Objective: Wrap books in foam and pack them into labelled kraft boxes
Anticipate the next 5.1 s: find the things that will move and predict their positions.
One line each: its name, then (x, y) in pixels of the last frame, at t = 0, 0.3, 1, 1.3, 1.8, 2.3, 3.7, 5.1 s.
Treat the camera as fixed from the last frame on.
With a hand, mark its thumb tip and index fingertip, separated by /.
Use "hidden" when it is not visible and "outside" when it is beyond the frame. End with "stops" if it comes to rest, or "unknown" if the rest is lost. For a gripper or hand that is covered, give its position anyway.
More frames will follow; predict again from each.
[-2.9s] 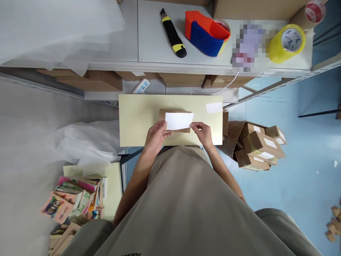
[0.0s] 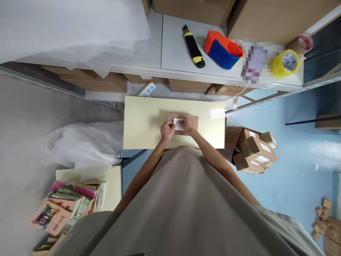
white label sticker: (182, 124) (183, 123) (181, 125) (182, 124) (182, 126) hidden (256, 161) hidden
small kraft box: (183, 124) (183, 124) (183, 124) (183, 124) (182, 126) (192, 141) (255, 170) (311, 172)
left hand: (173, 125)/(175, 125) (173, 125)/(175, 126) (173, 129)/(171, 125) (172, 129)/(170, 126) (172, 129)/(166, 127) (177, 138)/(177, 137) (241, 165)/(240, 164) (308, 177)/(302, 171)
right hand: (180, 123)/(182, 125) (175, 129)/(179, 127) (173, 118)/(180, 124) (177, 130)/(184, 129) (192, 133)/(198, 131) (203, 144)/(204, 139) (272, 175)/(265, 174) (322, 172)/(320, 170)

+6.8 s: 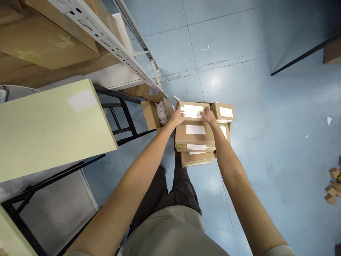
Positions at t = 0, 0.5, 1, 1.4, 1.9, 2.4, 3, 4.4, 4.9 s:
small kraft box: (194, 111) (191, 109) (187, 114) stops
left hand: (185, 116)/(180, 108) (177, 113)/(172, 105) (147, 159)/(150, 155) (89, 182)/(94, 176) (37, 213)/(45, 207) outside outside outside outside
right hand: (199, 110)/(205, 104) (197, 110)/(205, 104) (151, 149)/(155, 141) (93, 183)/(97, 176) (29, 207)/(41, 197) outside outside outside outside

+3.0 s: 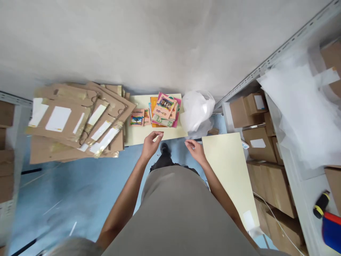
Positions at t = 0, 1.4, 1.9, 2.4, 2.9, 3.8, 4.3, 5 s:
small pink picture book: (165, 106) (163, 101) (202, 141) (238, 163) (258, 174) (266, 187) (261, 181) (262, 185)
left hand: (163, 134)/(162, 136) (163, 105)/(165, 111) (203, 130)/(204, 125) (236, 156)/(231, 155) (262, 176)/(253, 174) (268, 184)/(257, 177) (267, 187)/(257, 178) (263, 184)/(260, 174)
right hand: (185, 143)/(184, 142) (174, 114)/(172, 107) (208, 146)/(205, 149) (249, 173)/(240, 172) (267, 186)/(263, 181) (283, 200)/(271, 190) (276, 198)/(268, 190) (275, 198)/(265, 189)

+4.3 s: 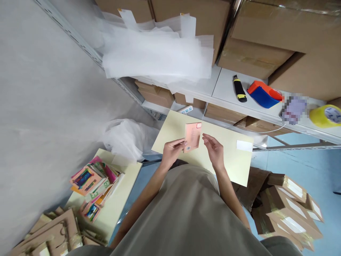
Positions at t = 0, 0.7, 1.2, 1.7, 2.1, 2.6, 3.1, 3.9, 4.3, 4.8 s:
small pink picture book: (192, 137) (194, 139) (193, 138) (194, 140) (193, 138) (195, 140) (192, 139) (182, 139) (175, 132) (174, 126)
left hand: (189, 142)/(187, 139) (187, 143)/(183, 135) (186, 140)/(186, 138) (182, 139)/(185, 139) (183, 139)/(179, 137) (183, 141)/(183, 138) (182, 137)/(182, 139) (175, 137)/(176, 135) (166, 130)/(169, 127) (164, 126)/(168, 125)
right hand: (204, 139)/(202, 136) (200, 142)/(196, 140) (201, 141)/(197, 137) (202, 142)/(200, 138) (202, 141)/(203, 136) (202, 144)/(201, 140) (200, 141)/(200, 145) (188, 141)/(188, 138) (178, 135)/(179, 131) (176, 131)/(174, 128)

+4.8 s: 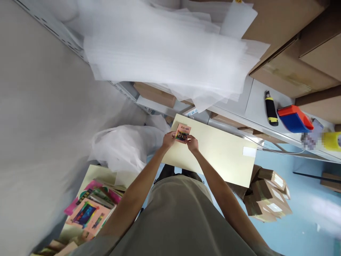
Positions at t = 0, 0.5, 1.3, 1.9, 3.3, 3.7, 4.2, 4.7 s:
white foam sheet: (168, 53) (168, 53) (171, 58) (170, 55) (205, 148) (207, 153) stops
left hand: (175, 136)/(179, 133) (177, 127)/(179, 126) (178, 84)/(181, 78) (183, 87)/(181, 62) (205, 159)/(204, 147) (210, 164)/(208, 153) (205, 159)/(205, 152) (196, 159)/(194, 149)
right hand: (188, 142)/(185, 137) (182, 134)/(179, 134) (202, 81)/(209, 75) (187, 69)/(190, 56) (228, 163)/(225, 160) (234, 166)/(231, 164) (221, 165)/(222, 157) (220, 165)/(222, 158)

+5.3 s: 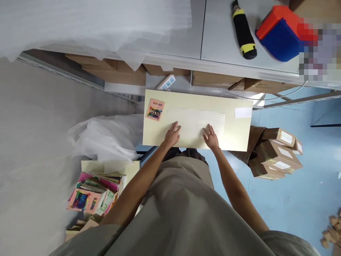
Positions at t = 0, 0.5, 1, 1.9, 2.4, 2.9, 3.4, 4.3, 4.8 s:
small pink picture book: (155, 110) (155, 110) (154, 111) (195, 123) (206, 124) stops
white foam sheet: (196, 125) (196, 125) (196, 125) (196, 125) (196, 125) (195, 123) (193, 121) (189, 120) (189, 119)
left hand: (178, 135)/(181, 126) (169, 126)/(171, 119) (148, 116)/(148, 111) (193, 126)/(189, 127) (203, 127)/(201, 127) (200, 127)/(199, 127) (199, 127)/(199, 127) (203, 131)/(199, 125) (201, 130)/(202, 128)
right hand: (204, 135)/(203, 128) (186, 128)/(189, 121) (158, 127)/(156, 120) (200, 128)/(198, 129) (213, 129)/(211, 129) (221, 130)/(221, 129) (217, 130)/(218, 128) (210, 124)/(209, 121) (211, 116)/(211, 118)

